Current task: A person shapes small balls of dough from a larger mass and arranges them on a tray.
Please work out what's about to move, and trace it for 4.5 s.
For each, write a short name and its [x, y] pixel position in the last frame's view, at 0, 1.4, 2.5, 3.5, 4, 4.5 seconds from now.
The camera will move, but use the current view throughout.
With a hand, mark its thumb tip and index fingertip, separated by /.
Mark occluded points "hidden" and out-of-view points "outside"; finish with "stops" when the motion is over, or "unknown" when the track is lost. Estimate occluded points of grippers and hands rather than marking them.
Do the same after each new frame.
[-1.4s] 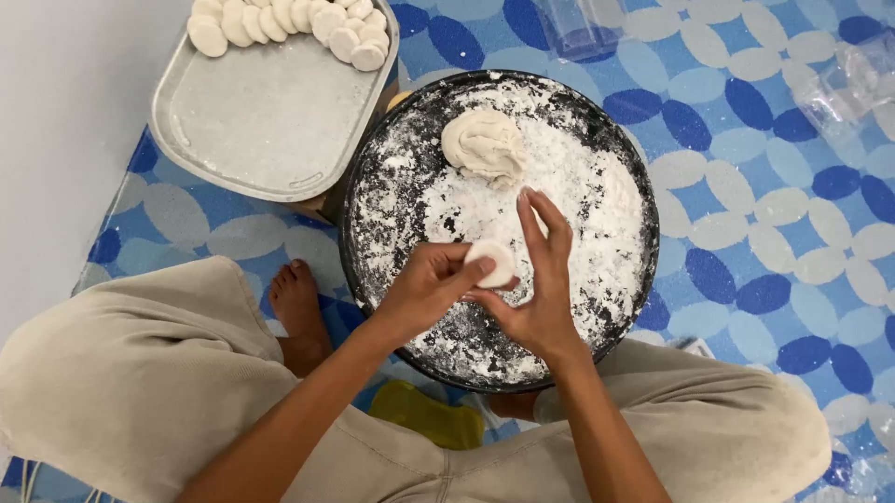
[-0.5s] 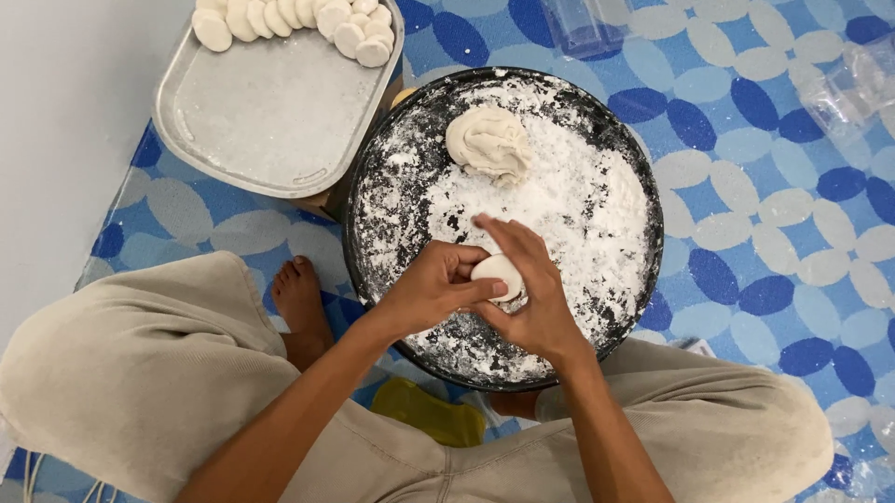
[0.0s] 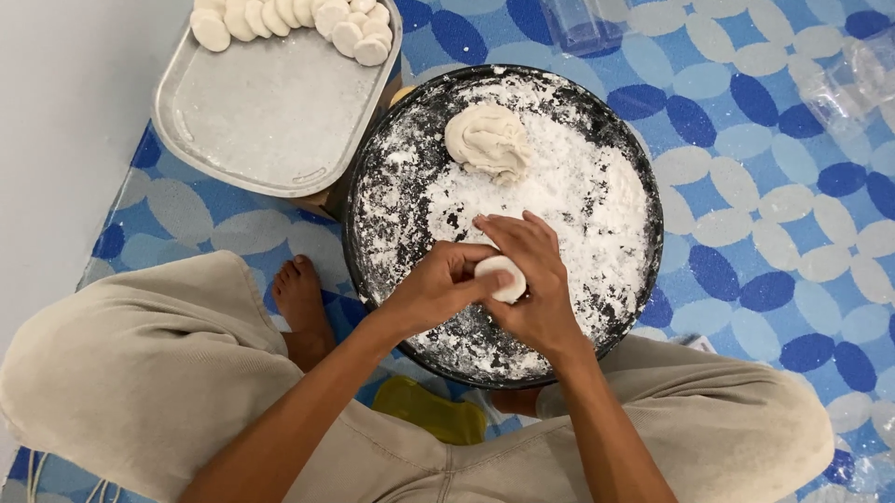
flat round dough disc: [501, 278] [504, 269] [502, 285] [515, 282] [502, 250] [524, 263]
left hand: [499, 284]/[513, 274] [497, 280]/[511, 261] [500, 301]/[509, 279] [495, 278]/[506, 267] [477, 256]/[492, 225] [474, 288]/[479, 259]
right hand: [462, 281]/[476, 218] [467, 276]/[513, 203] [465, 279]/[488, 213] [468, 283]/[505, 219] [502, 258]/[505, 244] [505, 286]/[524, 258]

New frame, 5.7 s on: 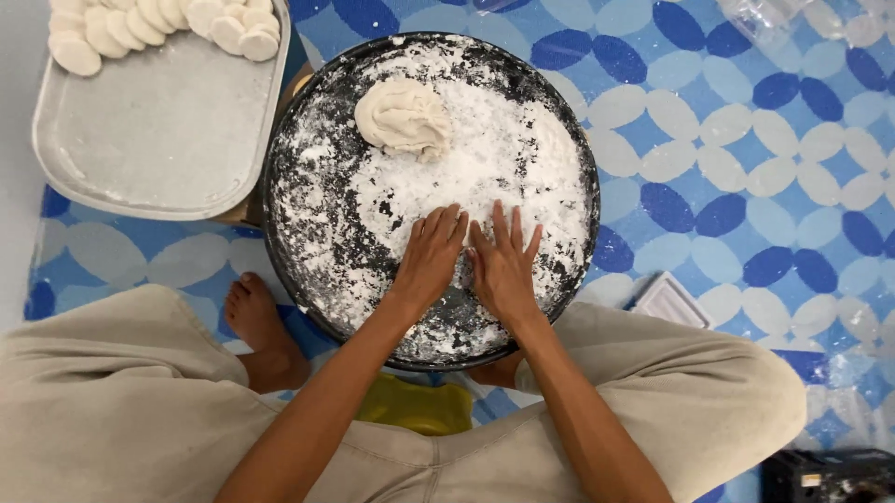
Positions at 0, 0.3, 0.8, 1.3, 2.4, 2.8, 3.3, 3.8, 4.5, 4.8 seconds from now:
flat round dough disc: [475, 232] [471, 234] [524, 167] [514, 165] [521, 178] [527, 186] [523, 184] [528, 186] [519, 183] [515, 184]
left hand: [451, 244]/[465, 215] [459, 244]/[464, 231] [418, 257]/[433, 240] [409, 282]/[424, 261] [426, 288]/[434, 266] [428, 289]/[436, 267] [428, 294]/[432, 269] stops
right hand: [469, 251]/[473, 227] [471, 249]/[474, 224] [526, 200]/[529, 178] [502, 197]/[542, 159] [514, 177]/[516, 166] [507, 192]/[530, 174] [510, 203]/[544, 155] [506, 203]/[528, 167] [513, 193]/[524, 170] [510, 195]/[519, 170]

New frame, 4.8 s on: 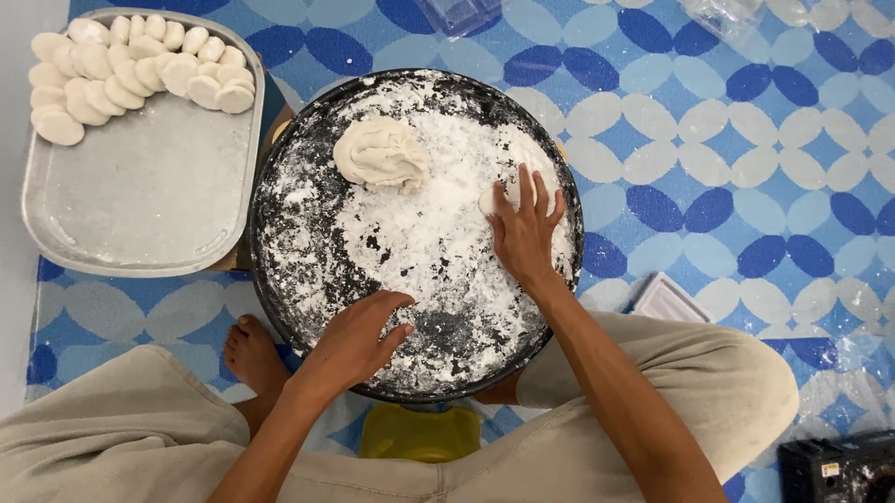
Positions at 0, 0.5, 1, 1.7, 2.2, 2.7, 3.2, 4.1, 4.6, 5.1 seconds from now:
flat round dough disc: [492, 203] [488, 208] [493, 203] [496, 203] [522, 198] [518, 201] [507, 199] stops
right hand: [488, 213]/[494, 188] [460, 245]/[472, 198] [472, 233]/[493, 183] [463, 240]/[483, 185] [517, 204]/[528, 185] [515, 213]/[530, 194] [510, 204]/[509, 194] [476, 231]/[510, 179] [479, 233]/[512, 188] [467, 239]/[485, 185]

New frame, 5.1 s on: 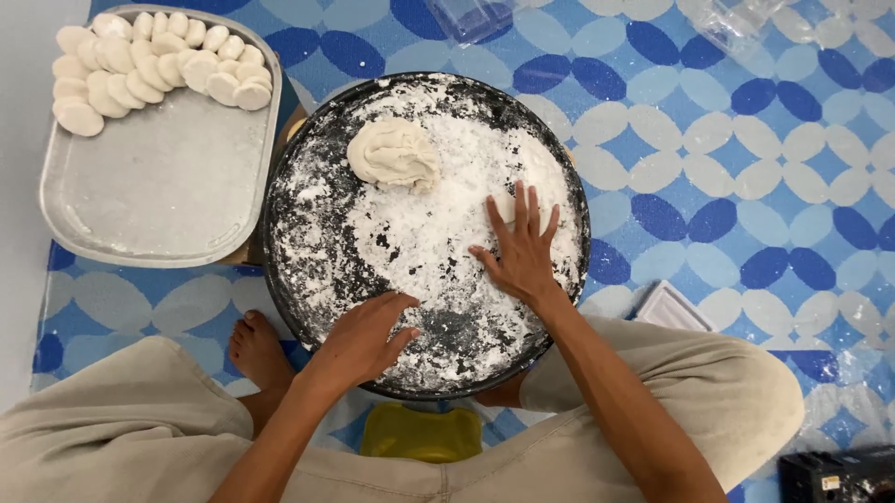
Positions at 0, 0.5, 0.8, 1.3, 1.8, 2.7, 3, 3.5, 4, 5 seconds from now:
flat round dough disc: [503, 208] [505, 218] [501, 225] [499, 216] [505, 214] [510, 203] [520, 204] [505, 202] [375, 196] [152, 51]
left hand: [411, 332]/[418, 303] [405, 335]/[413, 306] [407, 335]/[414, 305] [405, 332]/[413, 303] [405, 333]/[414, 304] [396, 324]/[397, 295] [385, 320]/[388, 290] [380, 328]/[379, 303] [357, 217]/[349, 179] [165, 63]/[158, 60]
right hand: [470, 246]/[489, 193] [495, 227]/[514, 204] [486, 224]/[497, 213] [495, 226]/[502, 207] [470, 241]/[486, 204] [495, 217]/[513, 191] [503, 213]/[523, 183] [496, 200]/[507, 184] [396, 194]/[390, 182] [148, 33]/[131, 21]

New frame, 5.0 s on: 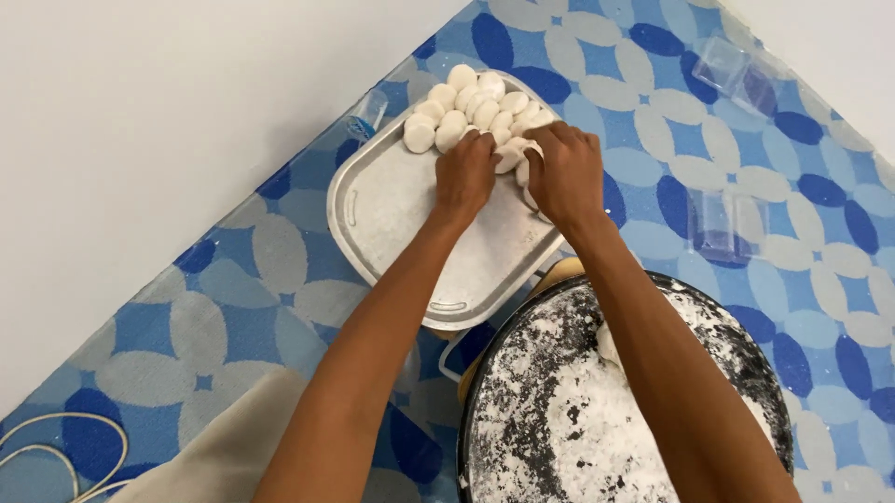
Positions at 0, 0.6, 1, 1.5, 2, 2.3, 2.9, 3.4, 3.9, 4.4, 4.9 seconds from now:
flat round dough disc: [509, 156] [515, 167] [520, 174] stops
small lump of dough: hidden hidden hidden hidden hidden [598, 436] [677, 491] outside outside outside outside
left hand: [496, 159]/[491, 152] [542, 192]/[547, 177] [591, 389]/[673, 352] [613, 376]/[667, 342] [613, 359]/[657, 337] [613, 360]/[653, 327] [617, 366]/[650, 321] outside/[662, 500] outside outside [606, 493]/[618, 494]
right hand: [526, 150]/[524, 137] [627, 405]/[664, 349] [622, 392]/[685, 359] [617, 363]/[640, 361] [624, 368]/[624, 378] [588, 431]/[575, 444] [670, 502]/[685, 459] outside outside outside outside/[648, 484]

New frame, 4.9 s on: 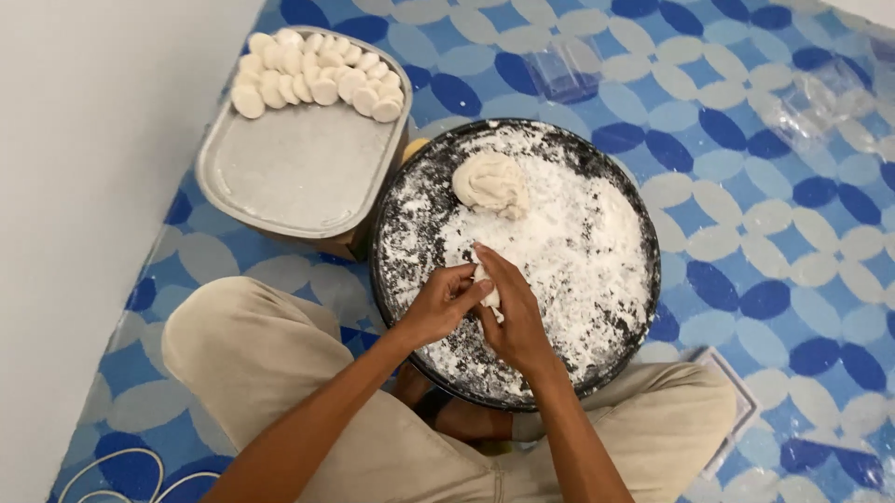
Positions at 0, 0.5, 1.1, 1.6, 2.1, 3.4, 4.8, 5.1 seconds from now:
small lump of dough: [485, 286] [486, 274] [470, 287] [462, 296] [472, 287] [485, 298] [490, 290] [502, 302]
left hand: [481, 285]/[495, 283] [489, 289]/[487, 287] [476, 291]/[475, 294] [465, 283]/[463, 310] [466, 277]/[478, 288] [495, 296]/[488, 310] [498, 324]/[508, 269] [495, 318]/[510, 297]
right hand: [473, 296]/[476, 250] [474, 288]/[493, 242] [460, 292]/[463, 262] [447, 301]/[456, 257] [472, 287]/[469, 252] [516, 273]/[477, 314] [511, 282]/[487, 326] [533, 300]/[474, 332]

